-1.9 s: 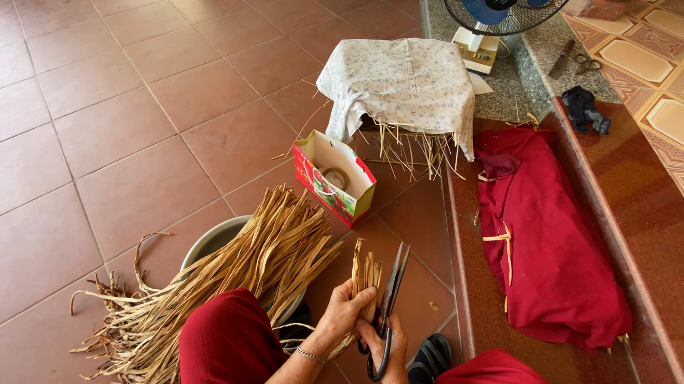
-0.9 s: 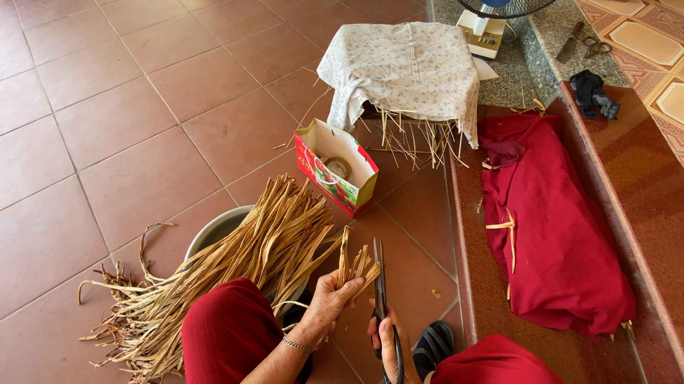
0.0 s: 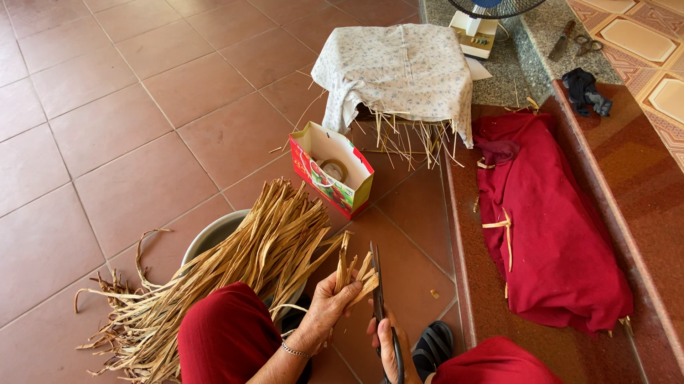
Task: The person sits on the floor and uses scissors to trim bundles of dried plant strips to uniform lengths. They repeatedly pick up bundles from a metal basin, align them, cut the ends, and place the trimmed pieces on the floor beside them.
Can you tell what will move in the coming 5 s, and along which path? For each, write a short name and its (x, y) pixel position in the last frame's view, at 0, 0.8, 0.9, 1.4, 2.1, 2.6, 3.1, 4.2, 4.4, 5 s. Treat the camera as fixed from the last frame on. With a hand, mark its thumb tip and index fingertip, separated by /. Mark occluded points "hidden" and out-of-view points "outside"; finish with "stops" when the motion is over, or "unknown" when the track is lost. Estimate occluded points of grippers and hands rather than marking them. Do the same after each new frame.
small bunch of dried plant strips: (351, 281) (352, 278) (351, 273) (361, 279) (362, 292) (363, 296) (361, 300) (346, 286) stops
left hand: (358, 282)/(362, 281) (350, 276)/(360, 273) (353, 274)/(359, 286) (363, 287)/(363, 293) (363, 296)/(373, 297) (363, 302)/(372, 309) (357, 299)/(371, 309) (355, 288)/(350, 289) (356, 297)/(358, 281) (349, 289)/(353, 281)
right hand: (382, 308)/(369, 292) (393, 316)/(379, 296) (380, 321)/(373, 296) (376, 315)/(372, 302) (397, 311)/(367, 320) (392, 309)/(370, 318) (398, 320)/(369, 313) (384, 314)/(371, 307) (386, 317)/(370, 303) (382, 318)/(363, 306)

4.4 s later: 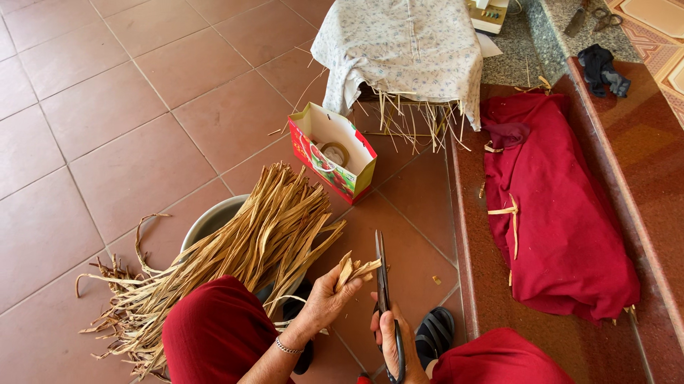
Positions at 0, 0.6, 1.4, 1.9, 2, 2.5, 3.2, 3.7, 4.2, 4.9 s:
black-handled scissors: (385, 302) (379, 305) (384, 300) (391, 299) (387, 301) (379, 307) (438, 293) (407, 304) (406, 299) (394, 310)
small bunch of dried plant strips: (349, 274) (344, 274) (367, 296) (344, 275) (343, 276) (342, 276) (358, 315) (357, 302) (357, 306) (331, 238)
left hand: (357, 283)/(360, 268) (350, 275)/(355, 267) (371, 299)/(366, 299) (352, 278)/(362, 282) (350, 278)/(360, 284) (349, 279)/(357, 281) (371, 321)/(376, 319) (366, 303)/(372, 313) (377, 331)/(367, 306) (334, 238)/(328, 235)
right hand: (387, 305)/(372, 290) (384, 306)/(365, 293) (404, 289)/(370, 315) (409, 296)/(378, 283) (402, 300)/(373, 286) (383, 307)/(362, 300) (461, 285)/(419, 281) (378, 307)/(386, 287) (383, 304)/(389, 287) (376, 313)/(382, 302)

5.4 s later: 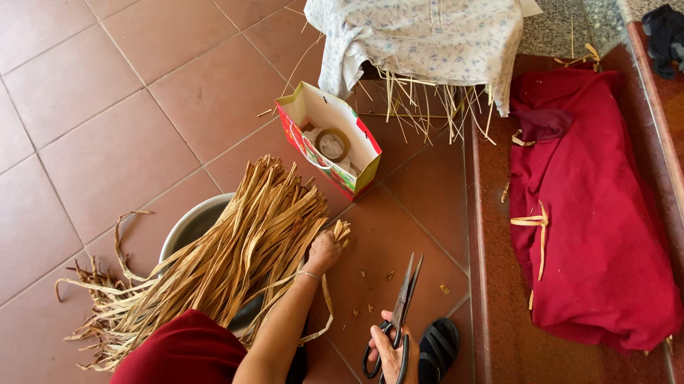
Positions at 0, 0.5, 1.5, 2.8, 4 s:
black-handled scissors: (398, 320) (393, 327) (398, 317) (391, 332) (386, 334)
small bunch of dried plant strips: (337, 235) (334, 253) (356, 276) (356, 295) (349, 292)
left hand: (349, 234)/(341, 230) (333, 257)/(328, 243) (370, 285)/(368, 284) (370, 306)/(373, 297) (363, 303)/(366, 303)
right hand: (376, 329)/(385, 315) (374, 337)/(383, 323) (395, 330)/(392, 310) (400, 340)/(374, 333) (392, 338)/(366, 329)

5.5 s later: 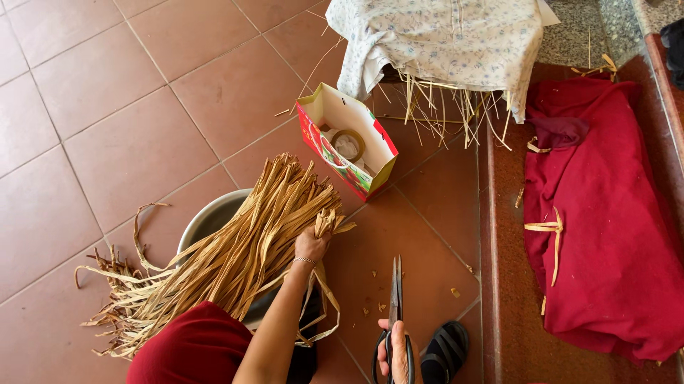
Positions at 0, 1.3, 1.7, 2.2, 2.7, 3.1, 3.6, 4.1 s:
black-handled scissors: (395, 318) (386, 328) (386, 327) (408, 326) (401, 325) (393, 318) stops
small bunch of dried plant strips: (324, 226) (355, 273) (353, 277) (295, 241) (333, 226) (332, 229) (350, 259) (364, 275)
left hand: (333, 227)/(330, 225) (371, 286)/(371, 284) (367, 292)/(370, 287) (313, 235)/(316, 240) (331, 225)/(328, 221) (347, 229)/(348, 231) (361, 260)/(363, 258) (378, 289)/(375, 280)
right hand: (401, 314)/(379, 319) (389, 321)/(368, 327) (395, 327)/(368, 328) (424, 325)/(391, 324) (412, 322)/(384, 329) (398, 318)/(379, 321) (379, 317)/(381, 317) (385, 319)/(383, 321)

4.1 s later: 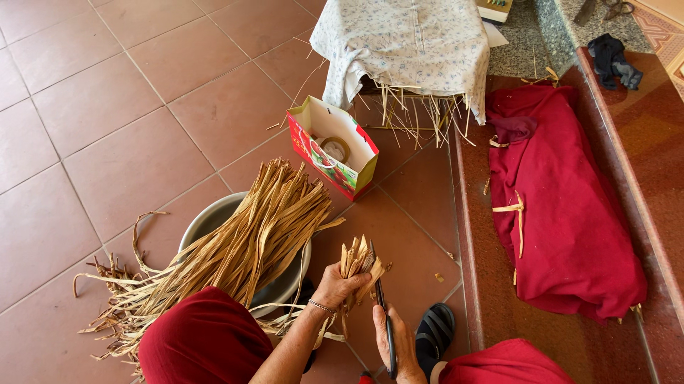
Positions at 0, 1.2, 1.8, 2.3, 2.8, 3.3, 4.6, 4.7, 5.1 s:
black-handled scissors: (382, 303) (395, 304) (382, 307) (404, 305) (386, 308) (384, 300) (391, 302) (386, 305) (403, 302)
small bunch of dried plant strips: (355, 266) (344, 263) (341, 262) (274, 242) (308, 234) (314, 233) (352, 270) (352, 267) (345, 271)
left hand: (368, 276)/(366, 270) (359, 271)/(361, 271) (358, 272)/(356, 274) (299, 245)/(286, 229) (314, 236)/(306, 237) (327, 242)/(329, 239) (363, 277)/(353, 282) (366, 274)/(362, 283) (359, 277)/(362, 278)
right hand: (375, 298)/(375, 304) (397, 293)/(374, 292) (381, 303)/(374, 307) (412, 296)/(385, 300) (388, 304)/(371, 312) (386, 295)/(371, 302) (385, 301)/(385, 302) (378, 304)/(381, 303) (408, 299)/(385, 304)

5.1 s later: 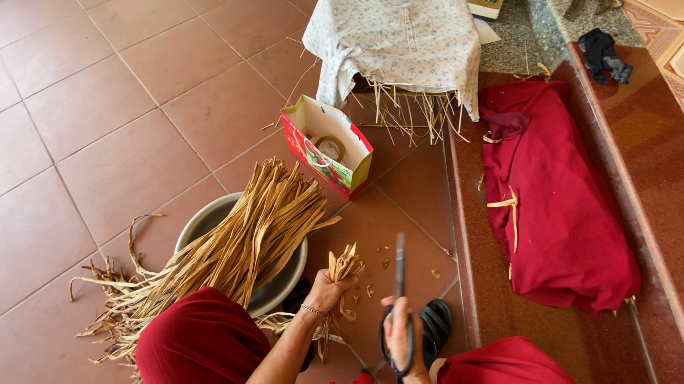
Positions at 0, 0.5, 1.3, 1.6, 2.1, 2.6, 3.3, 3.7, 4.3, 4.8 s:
black-handled scissors: (400, 299) (393, 304) (388, 303) (376, 300) (378, 301) (399, 301) (392, 309) (386, 305) (390, 292) (387, 301)
small bunch of dried plant strips: (342, 269) (288, 224) (322, 222) (343, 249) (345, 262) (295, 238) (324, 220) (285, 220) (343, 256) (359, 259)
left hand: (356, 275)/(359, 276) (305, 231)/(299, 230) (333, 224)/(330, 227) (357, 253)/(357, 255) (362, 267)/(363, 269) (320, 238)/(314, 243) (320, 220)/(319, 219) (294, 203)/(277, 192) (359, 264)/(358, 262) (370, 265)/(362, 271)
right hand: (404, 296)/(382, 302) (402, 298)/(378, 305) (390, 300)/(374, 308) (376, 297)/(367, 302) (378, 297)/(372, 301) (408, 292)/(382, 297) (399, 304)/(379, 314) (389, 303)/(373, 314) (389, 296)/(387, 288) (384, 301)/(381, 302)

